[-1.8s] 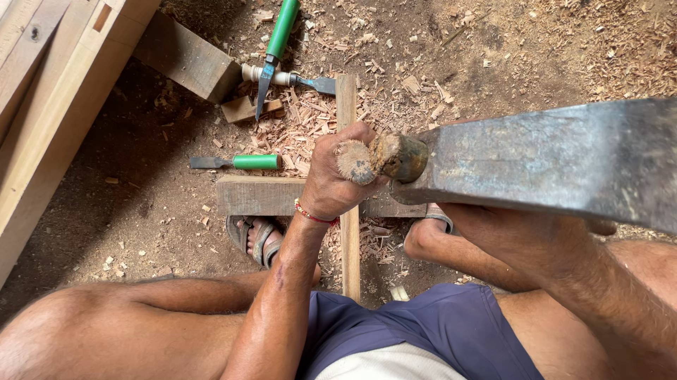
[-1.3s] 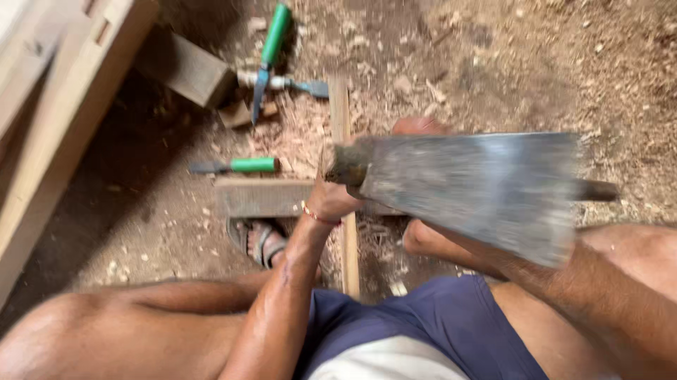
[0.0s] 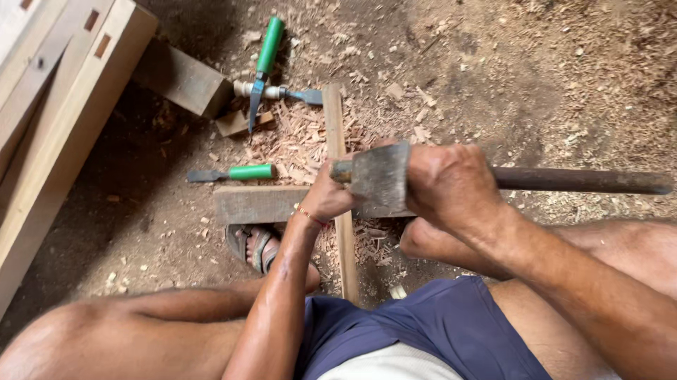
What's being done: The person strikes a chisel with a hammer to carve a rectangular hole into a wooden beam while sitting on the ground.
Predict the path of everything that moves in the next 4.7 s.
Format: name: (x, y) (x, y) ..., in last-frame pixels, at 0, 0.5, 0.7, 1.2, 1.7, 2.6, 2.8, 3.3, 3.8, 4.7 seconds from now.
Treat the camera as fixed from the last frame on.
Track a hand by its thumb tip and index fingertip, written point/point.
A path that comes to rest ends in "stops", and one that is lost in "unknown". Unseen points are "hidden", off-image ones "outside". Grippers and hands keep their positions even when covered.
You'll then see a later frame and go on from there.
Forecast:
adze-shaped hammer with wooden handle: (423, 177) (507, 137) (488, 138) (496, 147) (416, 189) (425, 179) (401, 177) (420, 170) (431, 166) (453, 237)
wide chisel with dark teal handle and worn wooden end: hidden (277, 160) (289, 153) (322, 164) hidden hidden hidden hidden (335, 148) (324, 132)
left hand: (386, 191)/(385, 171) (335, 150)/(307, 149) (340, 143)/(318, 144) (365, 164)/(345, 160) (388, 187)/(379, 173) (387, 178)/(379, 156) (376, 169)/(371, 146) (375, 159)/(364, 142) (374, 157)/(364, 138) (339, 167)/(338, 111)
right hand: (386, 168)/(383, 151) (409, 198)/(421, 143) (408, 191)/(417, 138) (414, 190)/(419, 146) (400, 192)/(401, 158) (403, 174)/(410, 174) (389, 172)/(384, 153) (388, 159)/(391, 148) (399, 149)/(393, 143) (379, 238)/(392, 224)

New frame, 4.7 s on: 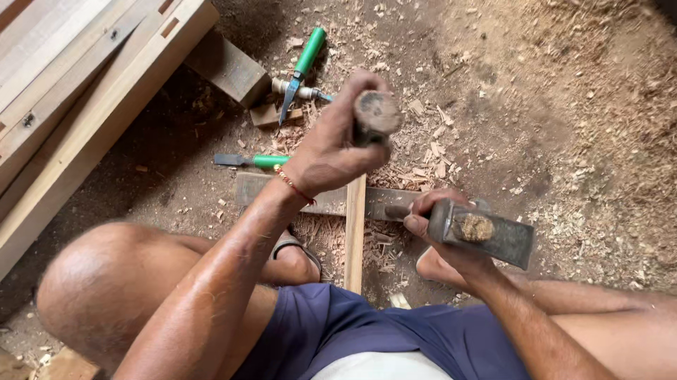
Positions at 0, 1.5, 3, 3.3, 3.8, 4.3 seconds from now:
adze-shaped hammer with wooden handle: (476, 230) (493, 236) (512, 180) (451, 178) (445, 172) (444, 175)
wide chisel with dark teal handle and worn wooden end: (374, 116) (409, 167) (392, 168) (378, 169) hidden hidden
left hand: (383, 149)/(390, 98) (403, 195)/(425, 174) (388, 195)/(412, 165) (387, 196)/(404, 160) (384, 194)/(388, 178) (388, 199)/(406, 175)
right hand: (405, 228)/(419, 216) (422, 224)/(427, 227) (457, 194)/(463, 183) (439, 192)/(441, 175) (431, 200)/(433, 186) (453, 202)/(452, 181)

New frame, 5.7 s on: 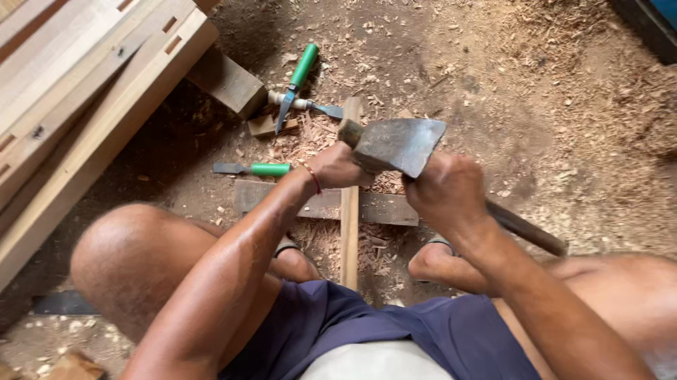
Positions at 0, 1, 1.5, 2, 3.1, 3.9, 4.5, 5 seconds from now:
adze-shaped hammer with wooden handle: (407, 150) (572, 99) (570, 104) (555, 108) (534, 150) (551, 99) (546, 160) (425, 152)
wide chisel with dark teal handle and worn wooden end: hidden (424, 164) (393, 113) (393, 124) (394, 122) (399, 128) (394, 145) hidden
left hand: (375, 175)/(382, 167) (414, 169)/(428, 160) (395, 139)/(407, 117) (394, 148)/(404, 128) (394, 147)/(413, 120) (399, 152)/(415, 132) (392, 168)/(410, 149) (394, 171)/(402, 150)
right hand: (424, 153)/(425, 149) (497, 93)/(525, 86) (494, 120)/(514, 113) (480, 125)/(513, 101) (458, 152)/(470, 117) (464, 127)/(479, 107) (433, 146)/(455, 125) (402, 153)/(412, 136)

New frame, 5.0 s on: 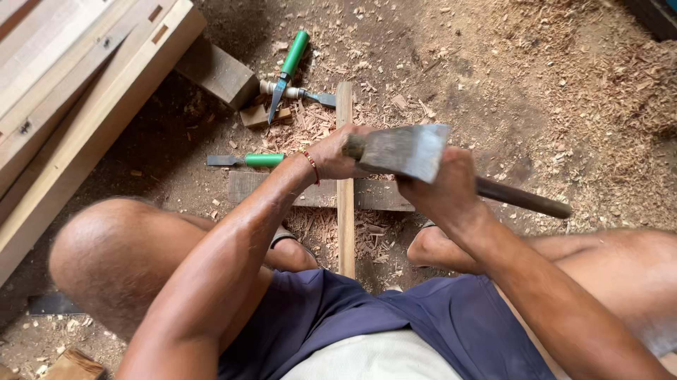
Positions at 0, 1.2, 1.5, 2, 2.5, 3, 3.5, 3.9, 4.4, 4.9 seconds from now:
adze-shaped hammer with wooden handle: (413, 155) (486, 143) (484, 142) (476, 152) (419, 153) (404, 156) (555, 153) (573, 103) (553, 122) (483, 164)
wide chisel with dark teal handle and worn wooden end: hidden (373, 128) (370, 125) (378, 143) (379, 129) (379, 113) (380, 95) (361, 102) (360, 120) (367, 139)
left hand: (384, 174)/(391, 153) (379, 154)/(396, 115) (374, 151)/(391, 119) (381, 164)/(393, 152) (398, 166)/(410, 146) (376, 167)/(381, 149) (390, 128)/(400, 108) (382, 122)/(390, 107) (386, 134)/(384, 128) (386, 168)/(397, 145)
right hand: (390, 157)/(399, 140) (416, 161)/(425, 148) (414, 162)/(425, 152) (409, 154)/(415, 142) (400, 155)/(398, 141) (387, 158)/(385, 150) (461, 132)/(495, 105) (479, 121)/(498, 102) (459, 157)/(462, 140) (430, 174)/(427, 133)

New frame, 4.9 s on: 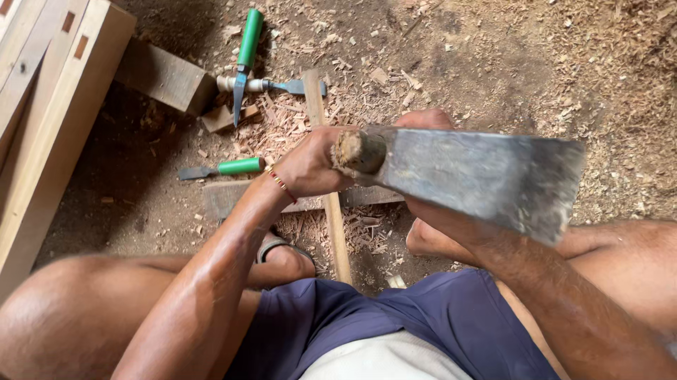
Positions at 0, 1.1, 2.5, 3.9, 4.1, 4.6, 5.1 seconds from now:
adze-shaped hammer with wooden handle: (465, 177) (392, 158) (540, 113) (458, 162) (401, 174) (393, 167) (464, 121)
wide chisel with dark teal handle and worn wooden end: (341, 153) hidden (327, 120) hidden hidden hidden (265, 82)
left hand: (365, 181)/(374, 154) (344, 175)/(345, 166) (344, 159)/(342, 139) (369, 184)/(371, 156) (360, 182)/(367, 156) (356, 179)/(364, 161) (308, 102)/(294, 83)
right hand: (409, 191)/(397, 151) (355, 154)/(374, 142) (433, 185)/(443, 143) (380, 170)/(382, 144) (363, 165)/(364, 141) (351, 156)/(357, 137) (403, 129)/(417, 110)

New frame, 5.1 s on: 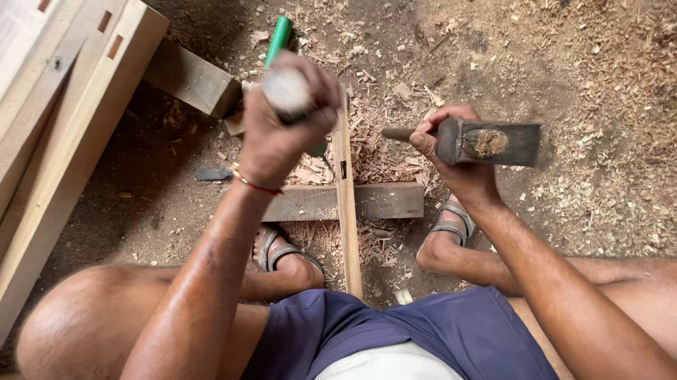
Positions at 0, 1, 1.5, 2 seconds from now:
wide chisel with dark teal handle and worn wooden end: (291, 100) (304, 142) stops
left hand: (328, 116)/(316, 98) (269, 170)/(273, 154) (265, 137)/(264, 123) (268, 111)/(264, 98)
right hand: (419, 146)/(434, 127) (425, 145)/(421, 140) stops

